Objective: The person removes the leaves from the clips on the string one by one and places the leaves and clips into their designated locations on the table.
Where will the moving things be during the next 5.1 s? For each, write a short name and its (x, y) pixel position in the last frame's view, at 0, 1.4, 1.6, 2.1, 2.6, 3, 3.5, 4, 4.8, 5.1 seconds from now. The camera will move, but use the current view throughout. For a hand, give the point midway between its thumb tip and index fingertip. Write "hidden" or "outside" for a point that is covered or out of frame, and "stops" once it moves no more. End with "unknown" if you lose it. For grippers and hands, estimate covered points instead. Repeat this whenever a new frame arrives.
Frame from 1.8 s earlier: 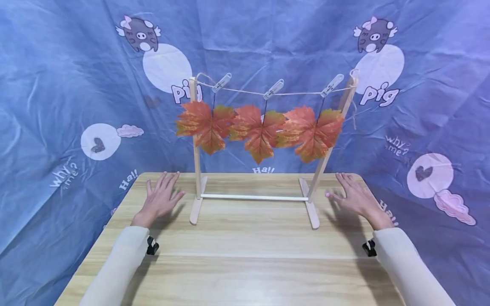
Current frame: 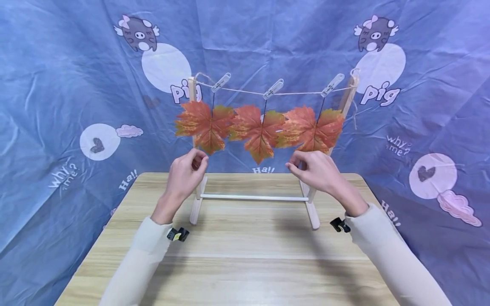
orange maple leaf: (208, 127) (208, 127) (208, 127) (218, 127) (218, 126) (214, 128) (210, 132) (205, 138) (201, 144) (205, 148)
pale plastic clip: (221, 82) (221, 82) (221, 82) (221, 83) (220, 84) (220, 79) (223, 73) (238, 70) (263, 76) (273, 79)
left hand: (210, 158) (215, 99) (216, 94) (219, 92) (219, 94) (219, 91) (216, 93) (211, 99) (202, 112) (202, 118)
right hand: (294, 167) (239, 93) (235, 77) (228, 73) (226, 74) (229, 69) (233, 62) (244, 61) (271, 66) (281, 70)

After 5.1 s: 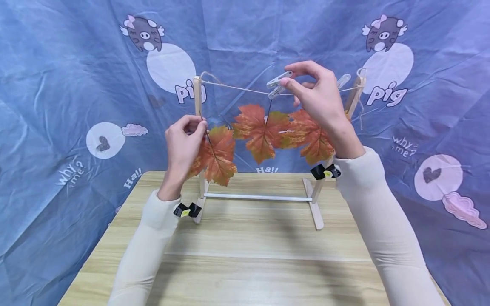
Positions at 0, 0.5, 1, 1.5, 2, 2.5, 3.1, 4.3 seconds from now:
orange maple leaf: (213, 155) (217, 164) (222, 173) (225, 184) (230, 197) (233, 208) (238, 216) (248, 224)
pale plastic clip: (279, 81) (294, 93) (310, 102) (326, 117) (343, 138) (352, 157) (353, 172) (339, 194)
left hand: (208, 120) (211, 130) (216, 141) (218, 153) (223, 168) (224, 179) (226, 190) (231, 207)
right hand: (287, 72) (305, 83) (319, 97) (340, 114) (355, 138) (363, 156) (363, 174) (347, 195)

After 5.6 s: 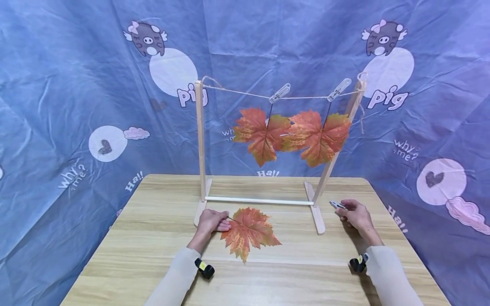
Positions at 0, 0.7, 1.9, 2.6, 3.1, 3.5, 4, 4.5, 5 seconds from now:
left hand: (232, 218) (229, 214) (237, 184) (249, 169) (261, 154) (269, 141) (277, 121) (276, 99) (282, 100)
right hand: (348, 208) (348, 202) (341, 175) (328, 170) (313, 154) (308, 136) (306, 106) (297, 81) (289, 83)

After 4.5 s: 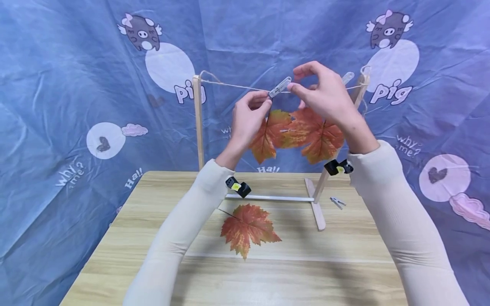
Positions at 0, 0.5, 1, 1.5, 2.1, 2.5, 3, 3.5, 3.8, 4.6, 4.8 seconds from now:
orange maple leaf: (267, 134) (268, 132) (271, 136) (269, 140) (266, 144) (258, 150) (249, 158) (244, 169) (241, 176) (246, 193) (248, 196)
pale plastic clip: (280, 87) (280, 88) (281, 90) (282, 85) (289, 79) (295, 80) (304, 89) (313, 102) (316, 113) (326, 140) (329, 146)
left hand: (275, 95) (280, 96) (281, 99) (281, 99) (272, 98) (263, 104) (252, 112) (244, 125) (240, 134) (242, 153) (241, 157)
right hand: (296, 76) (287, 78) (288, 80) (291, 73) (300, 68) (304, 73) (315, 83) (324, 97) (327, 108) (337, 138) (340, 145)

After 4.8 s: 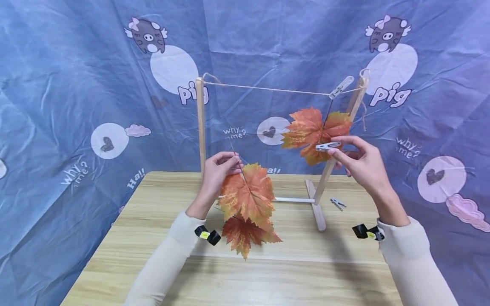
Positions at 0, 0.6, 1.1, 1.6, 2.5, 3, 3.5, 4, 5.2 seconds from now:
orange maple leaf: (248, 195) (248, 205) (253, 210) (254, 216) (252, 225) (252, 228) stops
pale plastic clip: (328, 147) (344, 163) (350, 174) (352, 180) (351, 191) (351, 196) (349, 203) stops
left hand: (242, 157) (239, 169) (240, 179) (239, 188) (240, 203) (241, 206) (239, 207) (235, 205) (229, 174)
right hand: (338, 145) (352, 163) (359, 173) (360, 182) (359, 194) (360, 200) (360, 205) (362, 204) (365, 171)

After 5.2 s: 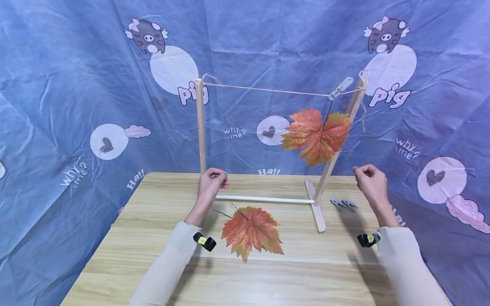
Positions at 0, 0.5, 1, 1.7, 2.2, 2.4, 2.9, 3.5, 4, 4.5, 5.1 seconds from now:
pale plastic clip: (341, 88) (341, 88) (341, 88) (341, 88) (341, 88) (341, 88) (339, 90) (339, 91) (339, 90) (342, 82) (344, 77)
left hand: (229, 175) (238, 162) (259, 145) (289, 123) (310, 110) (319, 105) (334, 105) (340, 105) (340, 105) (336, 105) (327, 108)
right hand: (364, 172) (369, 147) (368, 123) (370, 88) (369, 67) (364, 65) (350, 79) (351, 79) (352, 78) (356, 71) (357, 70)

